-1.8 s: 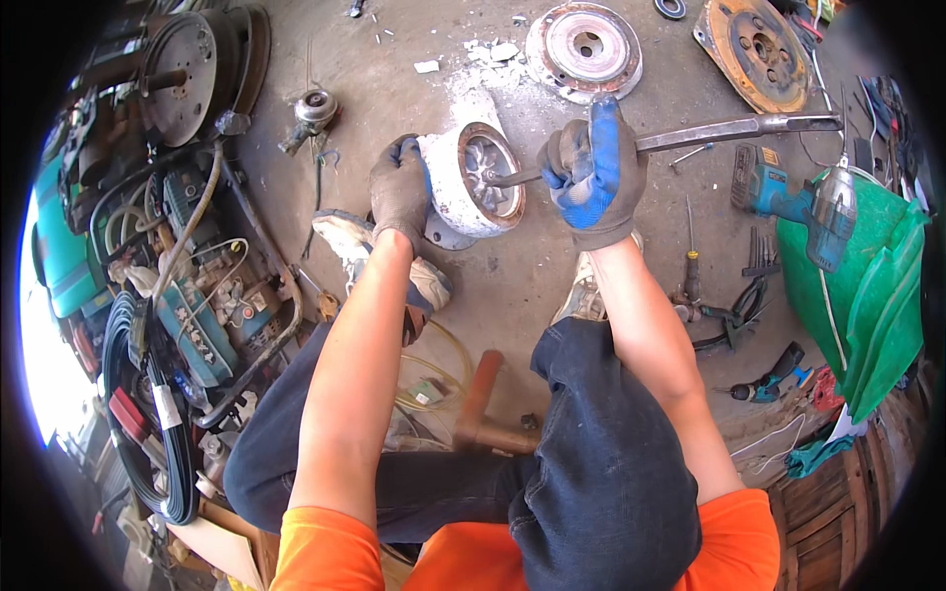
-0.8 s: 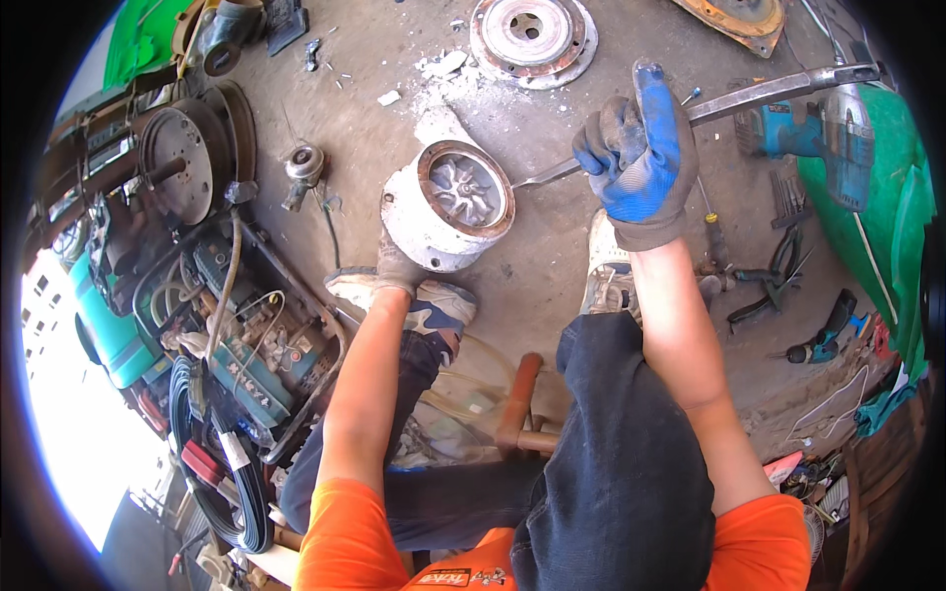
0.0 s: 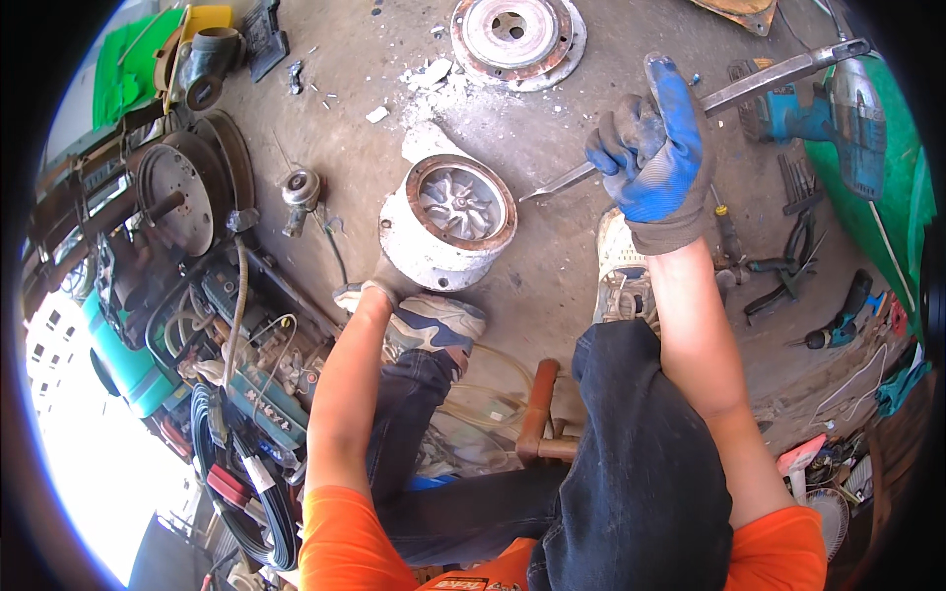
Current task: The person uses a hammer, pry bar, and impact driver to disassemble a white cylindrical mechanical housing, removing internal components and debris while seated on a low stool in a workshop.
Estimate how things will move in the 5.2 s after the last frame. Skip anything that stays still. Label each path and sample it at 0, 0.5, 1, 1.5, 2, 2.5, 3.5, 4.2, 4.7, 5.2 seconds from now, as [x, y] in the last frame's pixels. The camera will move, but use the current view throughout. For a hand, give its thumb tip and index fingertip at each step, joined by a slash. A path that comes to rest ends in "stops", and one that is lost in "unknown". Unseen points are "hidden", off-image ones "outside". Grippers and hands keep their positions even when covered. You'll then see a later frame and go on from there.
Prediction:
white cylindrical pump housing: [448, 217] [445, 227] [445, 224] [444, 220] [452, 212] [459, 209] [459, 209] [459, 206] [473, 211] [474, 218]
steel pry bar: [699, 108] [704, 105] [684, 100] [661, 118] [663, 103] [625, 106] [640, 119] [677, 112] [683, 112] [642, 111]
right hand: [663, 75]/[644, 107] [670, 76]/[649, 75] [643, 70]/[623, 105] [600, 90]/[582, 141] [629, 68]/[593, 116] [535, 89]/[521, 135] [579, 64]/[572, 138] [635, 75]/[625, 127] [646, 77]/[639, 128] [580, 90]/[577, 138]

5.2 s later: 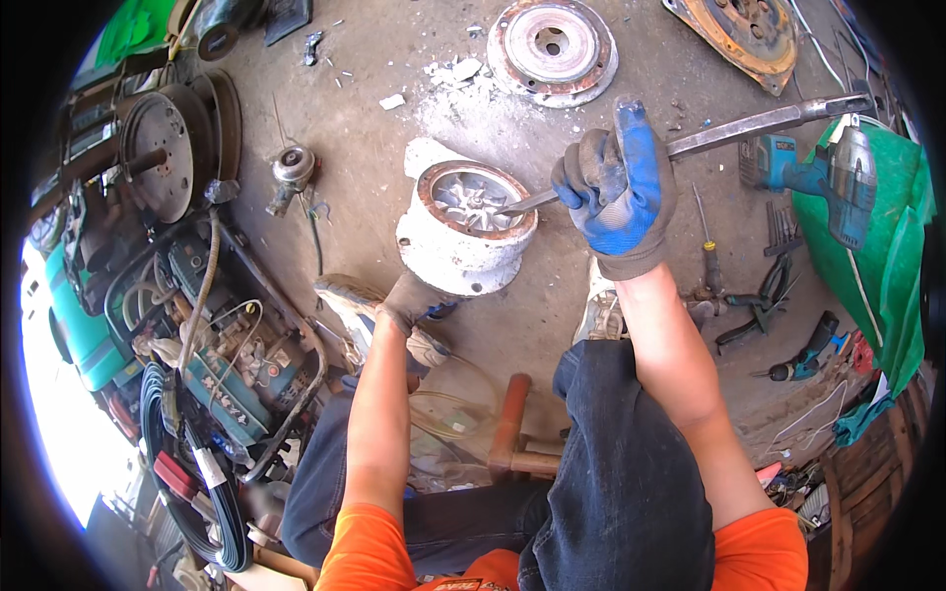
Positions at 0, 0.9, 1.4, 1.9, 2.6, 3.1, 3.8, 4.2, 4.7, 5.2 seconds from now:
white cylindrical pump housing: [466, 223] [490, 256] [468, 222] [479, 212] [484, 212] [483, 217] [489, 214] [489, 215] [484, 218] [480, 218]
steel pry bar: [680, 146] [696, 159] [745, 177] [743, 129] [664, 88] [629, 57] [627, 69] [636, 77] [636, 82] [672, 77]
left hand: [462, 285]/[467, 253] [461, 296]/[466, 263] [462, 253]/[441, 219] [490, 247]/[462, 206] [493, 240]/[469, 200] [492, 241]/[471, 204] [495, 238]/[478, 205] [494, 239]/[476, 205] [486, 242]/[467, 207] [489, 243]/[463, 202]
right hand: [628, 116]/[615, 159] [647, 139]/[639, 186] [725, 146]/[694, 200] [706, 92]/[676, 119] [586, 67]/[574, 100] [542, 48]/[544, 102] [552, 52]/[561, 112] [552, 63]/[544, 100] [551, 74]/[556, 130] [589, 51]/[583, 78]

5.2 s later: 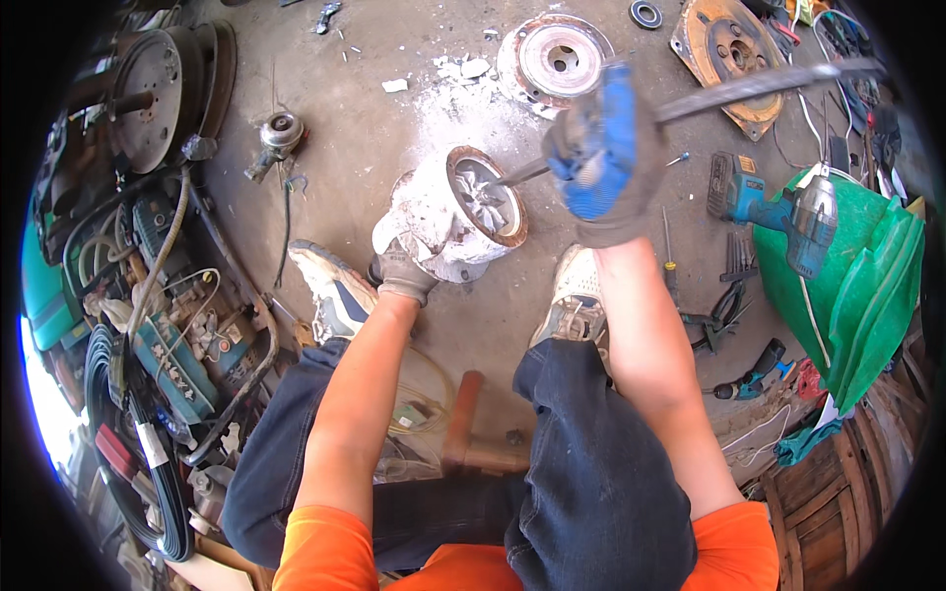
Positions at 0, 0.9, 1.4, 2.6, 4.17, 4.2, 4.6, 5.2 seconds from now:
white cylindrical pump housing: [455, 213] [444, 214] [405, 217] hidden [594, 266] [594, 266] [594, 266] [433, 221]
steel pry bar: [673, 111] [682, 199] [707, 203] [710, 186] stops
green plastic bucket: [843, 288] [843, 288] [843, 288] [837, 341] [840, 309] [854, 310] [835, 298] [835, 298]
deep steel socket: hidden hidden hidden hidden [881, 339] [887, 367] [707, 337] [494, 186]
left hand: [461, 238]/[441, 195] [444, 243]/[423, 203] [413, 255]/[397, 217] [870, 340]/[886, 264] [861, 296]/[866, 268] [864, 297]/[864, 267] outside [421, 263]/[416, 229]
right hand: [614, 76]/[599, 97] [666, 239]/[666, 244] [696, 279]/[705, 268] [792, 383]/[784, 379] [885, 356]/[888, 339] [892, 383]/[897, 364] [731, 303]/[700, 284] [503, 199]/[494, 176]

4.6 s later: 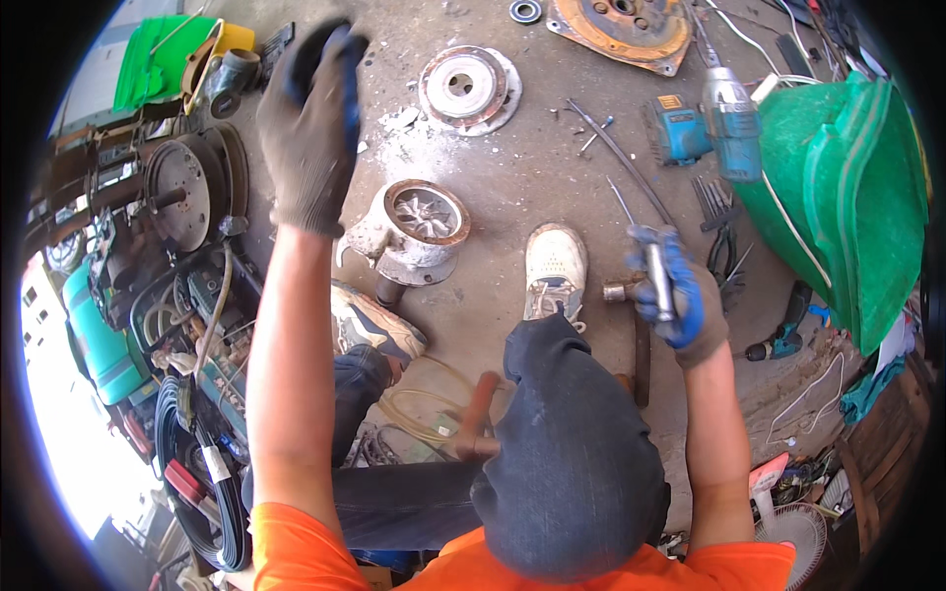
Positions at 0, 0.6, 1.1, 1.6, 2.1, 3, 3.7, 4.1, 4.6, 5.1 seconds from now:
white cylindrical pump housing: [411, 232] [432, 247] [435, 244] [429, 243] [421, 237] [383, 229] stops
deep steel socket: [661, 284] [442, 203] [439, 200] [432, 206] [419, 189] [425, 170] [447, 186] [445, 186] [446, 189] [442, 194]
ball-peen hammer: [640, 325] [640, 325] [640, 325] [640, 325] [640, 325] hidden [642, 317] [593, 170] [540, 100] [501, 117]
left hand: [333, 48]/[340, 31] [423, 283]/[415, 256] [428, 283]/[418, 258] [428, 278]/[414, 249] [431, 263]/[421, 232] [424, 185]/[423, 170] [443, 207]/[446, 200] [441, 205]/[443, 198] [442, 210]/[444, 200] [438, 216]/[442, 208]
right hand: [672, 240]/[641, 234] [449, 211]/[444, 196] [446, 209]/[446, 194] [444, 208]/[435, 191] [413, 194]/[436, 182] [430, 152]/[432, 139] [637, 316]/[661, 314] [587, 169]/[589, 162] [553, 92]/[559, 96] [520, 127]/[533, 121]

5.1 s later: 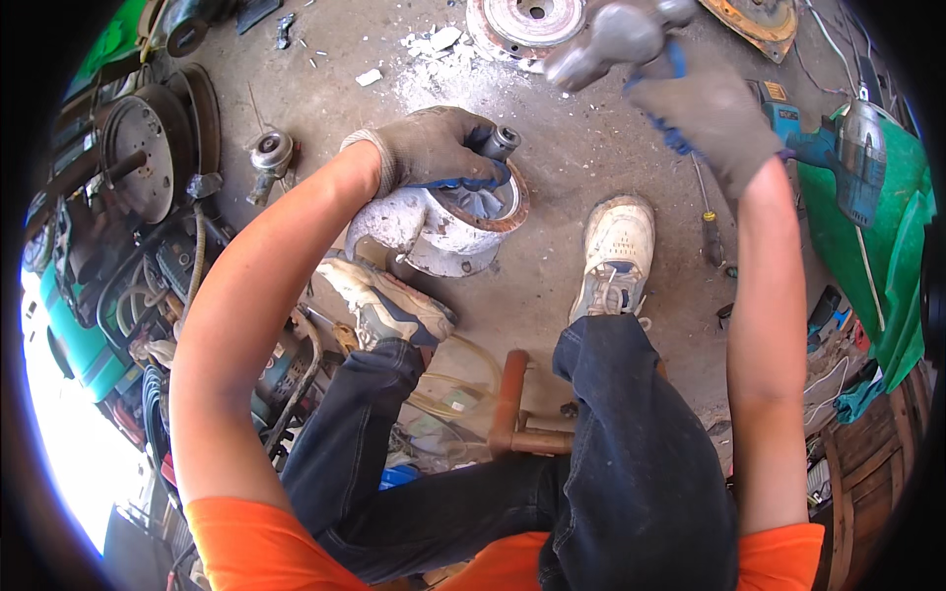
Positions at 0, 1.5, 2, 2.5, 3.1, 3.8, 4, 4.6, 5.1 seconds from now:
white cylindrical pump housing: [445, 219] [445, 219] [445, 219] [445, 219] [445, 219] [446, 215] [455, 209] stops
deep steel socket: [498, 146] [500, 158] [497, 156] [491, 159] [483, 162] stops
ball-peen hammer: [650, 66] [714, 308] stops
teal cordless impact driver: [828, 151] [802, 154] [693, 161] [805, 284] [722, 183] [607, 116] [592, 110] stops
long driver bit with adapter: hidden [735, 29] [556, 115] [649, 146] hidden hidden hidden hidden hidden
left hand: [491, 176]/[492, 164] [495, 188]/[492, 172] [488, 190]/[484, 165] [615, 146]/[614, 136] [413, 116]/[407, 101] [438, 257]/[430, 222] [449, 245]/[440, 206] [449, 235]/[442, 200] [453, 243]/[440, 205]
right hand: [639, 80]/[646, 74] [786, 159]/[783, 114] [686, 171]/[672, 140] [823, 268]/[806, 244] [704, 196]/[689, 156] [592, 153]/[578, 131] [593, 151]/[584, 136] [587, 141]/[580, 127] [588, 143]/[576, 128]

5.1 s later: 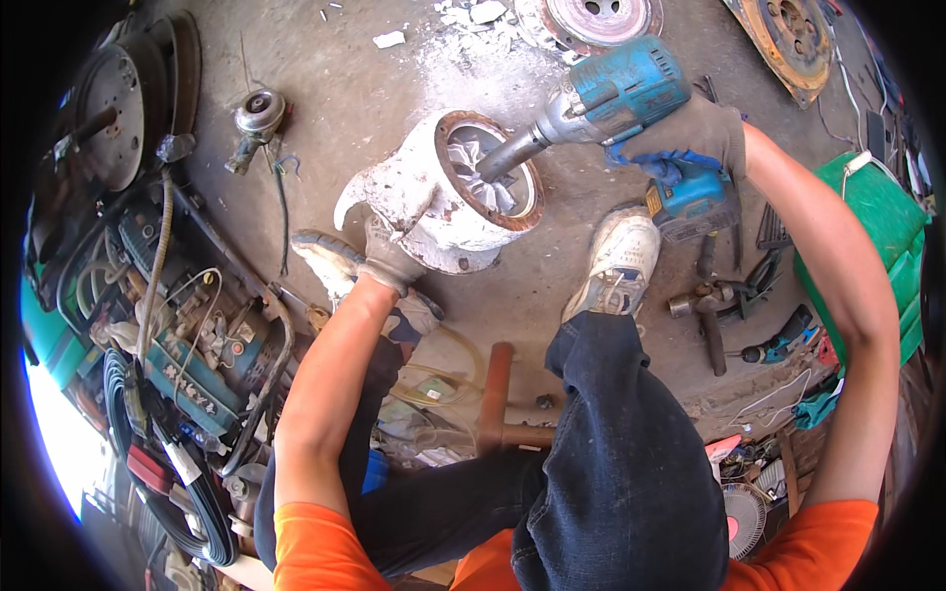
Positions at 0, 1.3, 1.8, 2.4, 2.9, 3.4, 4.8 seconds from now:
white cylindrical pump housing: [451, 191] [451, 187] [446, 190] [442, 198] [420, 203] [426, 189] [423, 200]
deep steel socket: [510, 155] [507, 151] [512, 141] [619, 121] [718, 156] [690, 164] [778, 118]
teal cordless impact driver: [647, 130] [644, 124] [649, 109] [729, 165] [762, 238] [735, 250] [764, 213]
left hand: [446, 230]/[434, 188] [445, 227]/[434, 182] [437, 221]/[425, 179] [431, 234]/[420, 198] [428, 237]/[406, 202] [429, 232]/[412, 196] [424, 232]/[401, 195]
right hand: [621, 151]/[607, 132] [624, 147]/[606, 126] [629, 126]/[610, 112] [718, 155]/[695, 144] [763, 214]/[742, 216] [728, 223]/[710, 229] [618, 158]/[635, 132]

